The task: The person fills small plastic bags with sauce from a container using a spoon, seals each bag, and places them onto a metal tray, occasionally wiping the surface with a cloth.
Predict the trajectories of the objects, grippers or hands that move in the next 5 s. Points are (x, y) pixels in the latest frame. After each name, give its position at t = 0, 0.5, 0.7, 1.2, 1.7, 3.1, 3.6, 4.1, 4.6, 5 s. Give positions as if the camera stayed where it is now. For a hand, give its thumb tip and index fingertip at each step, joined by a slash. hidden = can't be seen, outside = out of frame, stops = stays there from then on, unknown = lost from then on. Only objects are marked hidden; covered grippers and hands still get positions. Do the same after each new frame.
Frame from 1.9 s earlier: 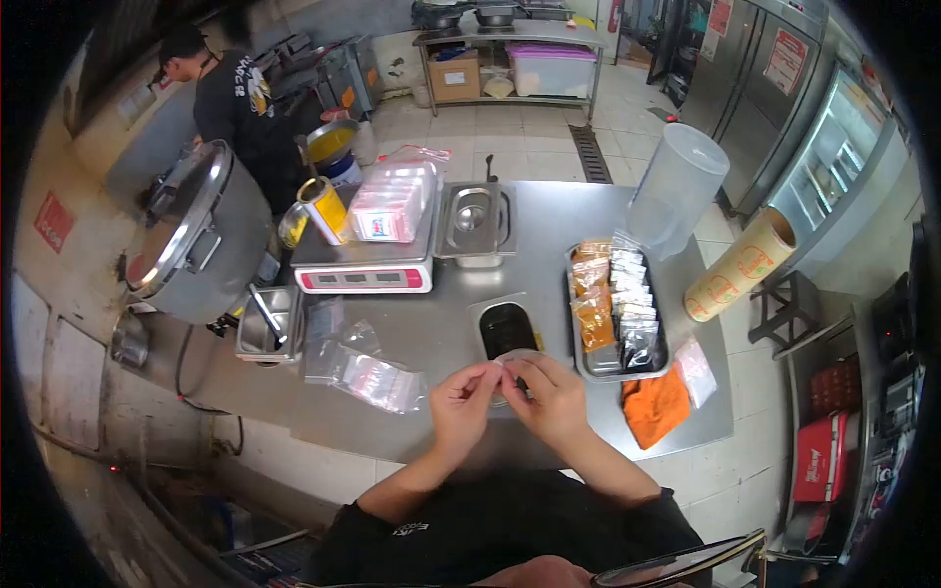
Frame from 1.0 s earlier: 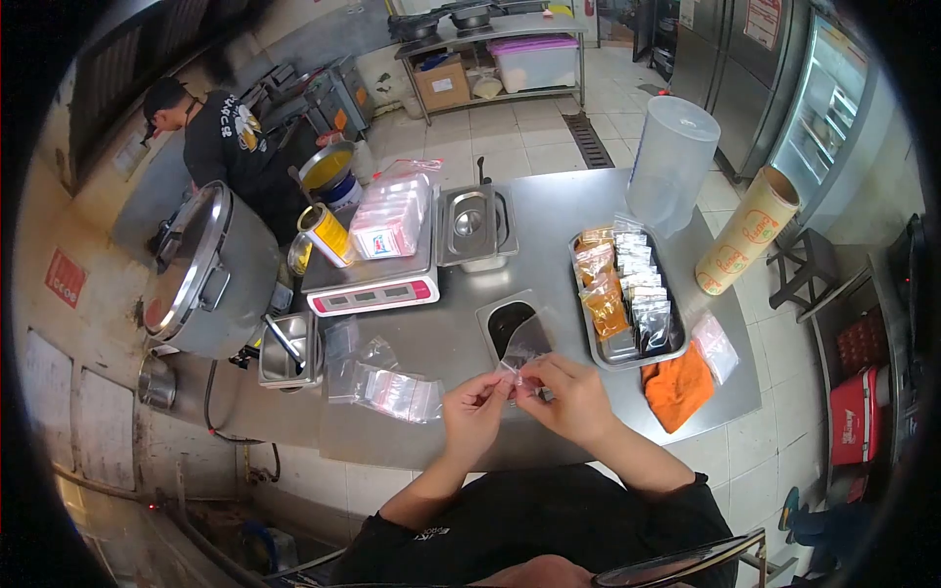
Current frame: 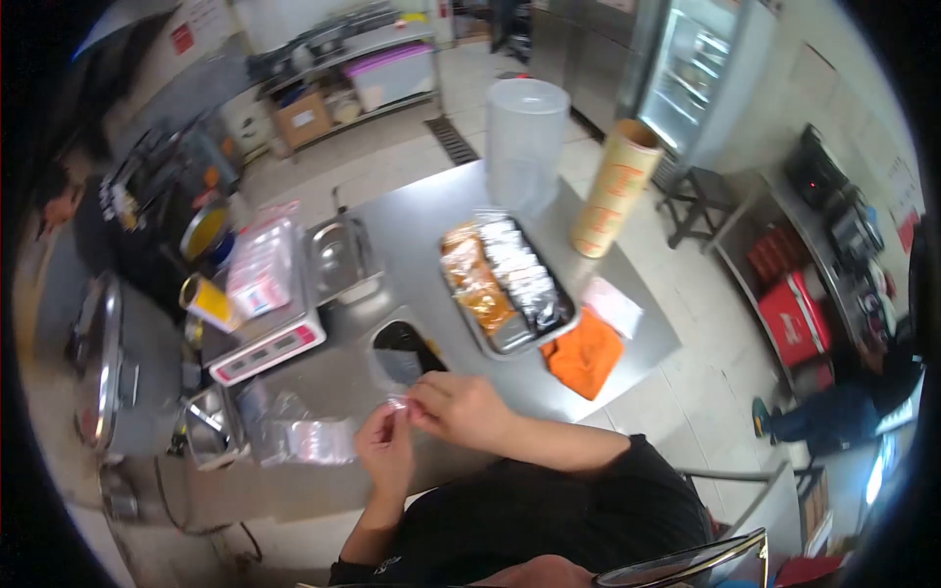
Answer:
small clear zip bag: (397, 376) (438, 387) (461, 383) (465, 397) (433, 361) (401, 420) (422, 436) (361, 352) (380, 357) (378, 339)
black long-handled spoon: hidden hidden hidden hidden (388, 384) (388, 384) (388, 384) (416, 383) (435, 363) (469, 379)
steel sauce container: (404, 350) (404, 350) (404, 350) (404, 350) (404, 350) (404, 350) (404, 350) (408, 364) (424, 359) (423, 356)
left hand: (406, 407)/(413, 404) (434, 404)/(440, 404) (442, 395)/(446, 395) (448, 395)/(453, 399) (426, 400)/(429, 391) (385, 431)/(358, 379) (439, 455)/(416, 415) (348, 334)/(367, 334) (369, 332)/(386, 338) (379, 324)/(394, 325)
right hand: (416, 410)/(419, 394) (456, 407)/(464, 396) (473, 403)/(481, 388) (473, 405)/(471, 392) (440, 403)/(438, 391) (434, 428)/(405, 405) (436, 453)/(420, 440) (455, 404)/(429, 397) (484, 383)/(454, 378) (490, 379)/(482, 377)

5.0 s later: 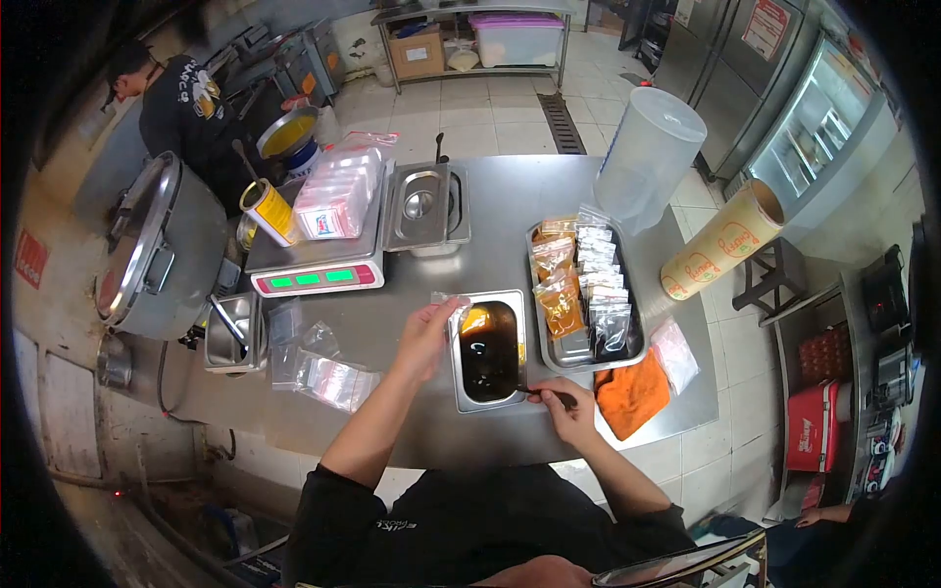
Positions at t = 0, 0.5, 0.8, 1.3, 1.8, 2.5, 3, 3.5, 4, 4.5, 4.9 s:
small clear zip bag: (445, 313) (418, 318) (394, 346) (450, 347) (466, 330) (457, 311) (427, 319) (461, 350) (477, 372) (476, 380) (473, 385)
black long-handled spoon: (526, 390) (530, 355) (531, 340) (563, 318) (555, 282) (530, 286) (554, 298) (477, 400) stops
steel sauce container: (488, 350) (466, 342) stops
left hand: (452, 298)/(467, 304) (411, 289)/(437, 300) (400, 332)/(397, 312) (473, 362)/(453, 323) (487, 339)/(465, 298) (479, 318)/(455, 280) (453, 330)/(426, 285) (460, 352)/(438, 313) (452, 368)/(448, 361) (455, 377)/(451, 372) (459, 384)/(455, 378)
right hand: (543, 393)/(536, 388) (579, 343)/(575, 335) (587, 330)/(582, 323) (627, 304)/(621, 299) (629, 253)/(620, 244) (584, 282)/(572, 281) (620, 294)/(617, 286) (479, 364)/(483, 355) (501, 368)/(500, 361) (496, 376)/(495, 371) (482, 384)/(481, 375)

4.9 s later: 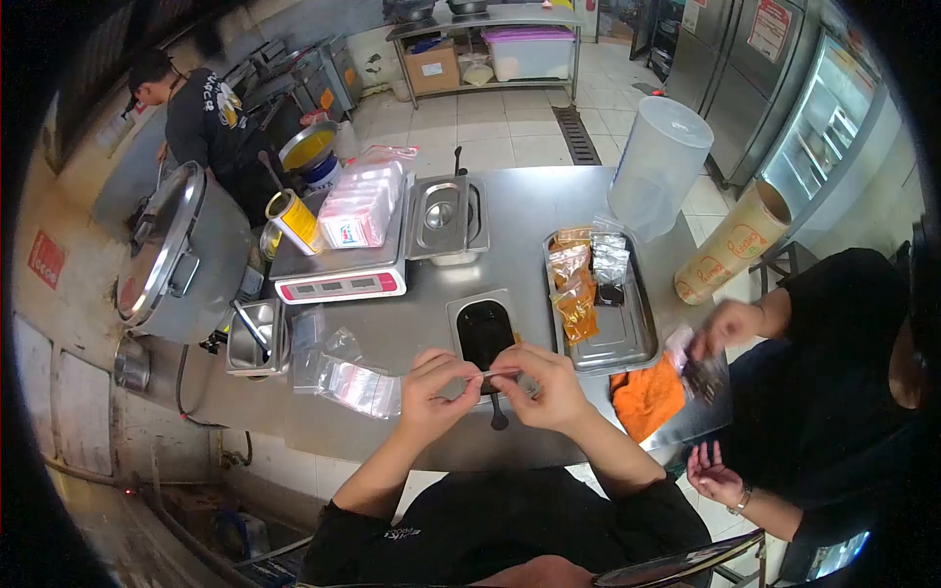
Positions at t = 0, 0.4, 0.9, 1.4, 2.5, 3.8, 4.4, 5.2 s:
small clear zip bag: (491, 381) (501, 386) (607, 343) (607, 272) hidden hidden hidden hidden
small clear zip bag: hidden hidden hidden hidden hidden (484, 347) (458, 358) (425, 344)
left hand: (478, 381)/(474, 375) (481, 390)/(479, 387) (507, 356)/(501, 333) (381, 400)/(372, 392) unknown
right hand: (500, 379)/(500, 370) (519, 382)/(516, 376) (603, 332)/(599, 323) (605, 277)/(606, 260) unknown

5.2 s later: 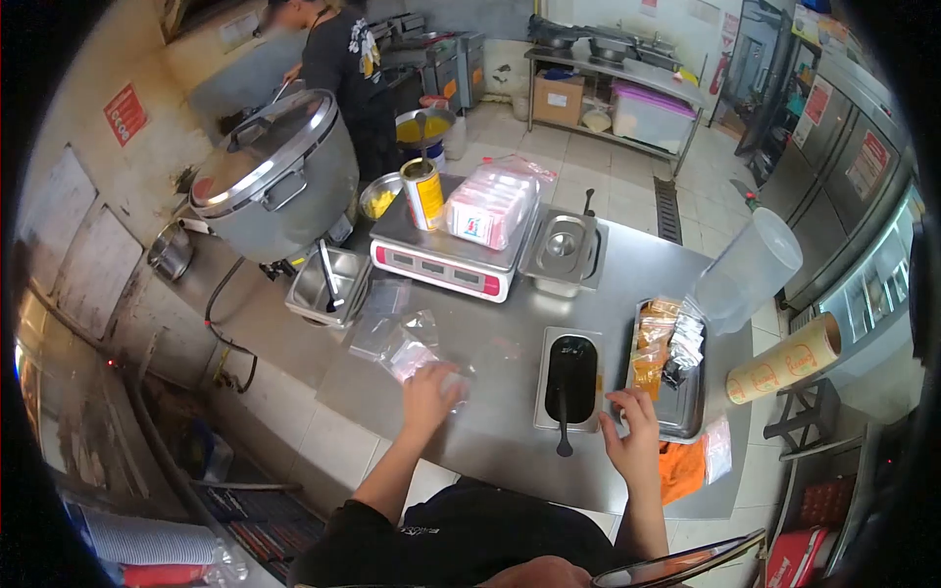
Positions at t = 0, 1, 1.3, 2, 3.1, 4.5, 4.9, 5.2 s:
black long-handled spoon: (563, 412) (563, 412) (563, 412) (563, 412) (579, 403) (620, 418) (630, 394) (634, 401)
small clear zip bag: hidden (545, 398) (551, 392) (532, 428) (491, 383) (551, 351) (512, 350) (529, 361)
small clear zip bag: hidden (511, 391) (468, 396) (459, 401) hidden hidden hidden hidden
left hand: (451, 376)/(441, 359) (504, 391)/(504, 383) (458, 397)/(448, 396) (533, 433)/(525, 441) (502, 387)/(503, 358) (557, 338)/(562, 340) (514, 331)/(526, 330) (538, 376)/(539, 338)
right hand: (603, 416)/(611, 398) (555, 411)/(553, 391) (572, 407)/(570, 395) (537, 449)/(551, 451) (576, 432)/(581, 411) (658, 423)/(655, 417) (675, 400)/(673, 394) (678, 408)/(676, 402)

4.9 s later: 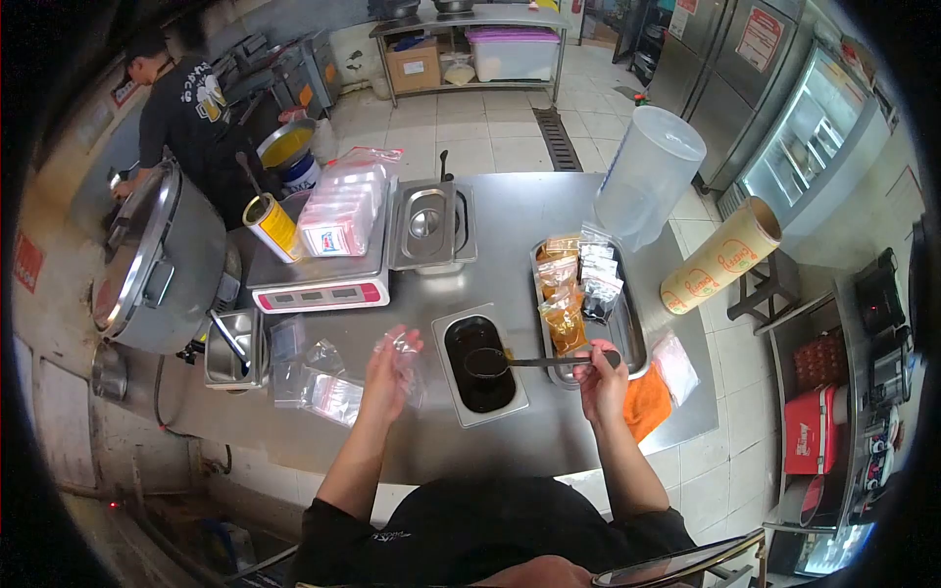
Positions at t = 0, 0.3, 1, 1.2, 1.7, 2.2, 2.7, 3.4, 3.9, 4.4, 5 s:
black long-handled spoon: (541, 362) (553, 363) (563, 317) (559, 313) (555, 309) (561, 321) (491, 407) stops
small clear zip bag: (401, 357) (418, 365) (473, 354) (472, 351) (475, 340) (482, 336) (466, 342) (497, 363) (491, 357) (492, 374) (493, 375)
left hand: (393, 339)/(410, 330) (431, 379)/(418, 339) (489, 374)/(471, 328) (489, 371)/(468, 323) (486, 360)/(468, 315) (493, 357)/(472, 327) (485, 364)/(464, 313) (474, 362)/(471, 353) (474, 359)/(471, 350) (480, 372)/(478, 364) (467, 378)/(463, 373)
right hand: (599, 347)/(594, 341) (608, 351)/(604, 345) (634, 290)/(628, 283) (630, 280)/(625, 269) (621, 285)/(617, 268) (630, 326)/(628, 310) (527, 404)/(529, 389) (511, 364)/(514, 360) (515, 368)/(517, 365) (504, 376)/(505, 372) (526, 373)/(526, 366)

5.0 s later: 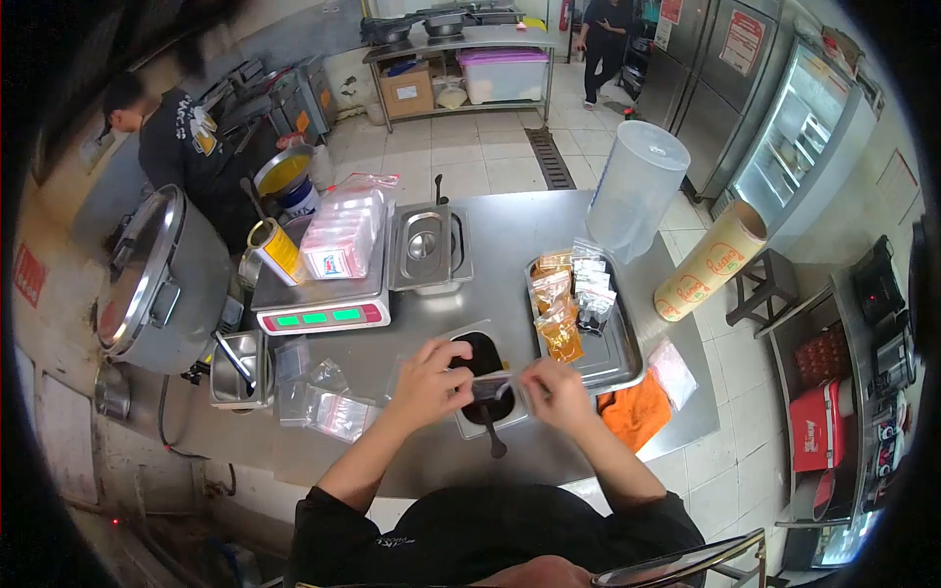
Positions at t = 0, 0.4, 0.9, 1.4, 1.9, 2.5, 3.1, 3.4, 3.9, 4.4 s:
small clear zip bag: (493, 388) (568, 369) (603, 328) stops
small clear zip bag: hidden (466, 368) (487, 373) (629, 422) (641, 440) (647, 418) (638, 448) (649, 445) (642, 444) (633, 443)
left hand: (466, 389)/(462, 384) (468, 373)/(474, 341) (456, 349)/(449, 304) (597, 429)/(610, 357) (639, 442)/(649, 402) (641, 431)/(641, 391) (628, 441)/(632, 421) (641, 443)/(642, 433) (622, 470)/(624, 463) (612, 461)/(612, 451)
right hand: (523, 382)/(523, 376) (574, 362)/(570, 345) (503, 377)/(509, 377) (633, 416)/(640, 422) (655, 441)/(666, 445) (639, 445)/(641, 425) (658, 436)/(659, 429) (659, 448)/(669, 436) (615, 517)/(611, 527) (629, 465)/(635, 462)

